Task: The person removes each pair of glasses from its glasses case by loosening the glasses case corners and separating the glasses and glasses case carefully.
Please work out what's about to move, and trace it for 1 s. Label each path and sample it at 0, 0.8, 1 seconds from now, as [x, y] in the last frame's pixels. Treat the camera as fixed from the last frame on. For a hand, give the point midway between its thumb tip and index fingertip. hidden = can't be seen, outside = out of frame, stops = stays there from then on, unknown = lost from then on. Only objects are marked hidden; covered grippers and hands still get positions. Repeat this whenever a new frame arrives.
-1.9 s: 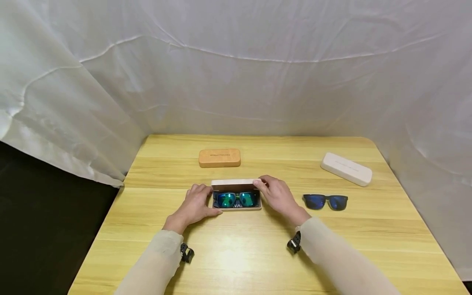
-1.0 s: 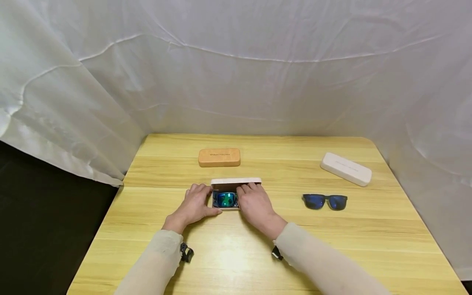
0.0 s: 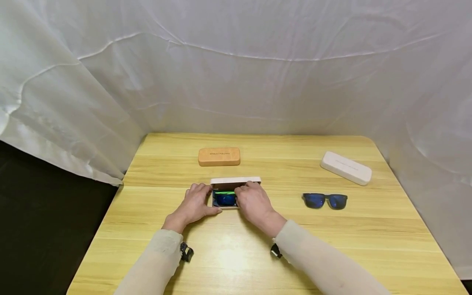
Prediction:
green mirrored sunglasses: [235, 197] [243, 201] [257, 203]
right hand: [241, 197] [250, 202] [263, 204]

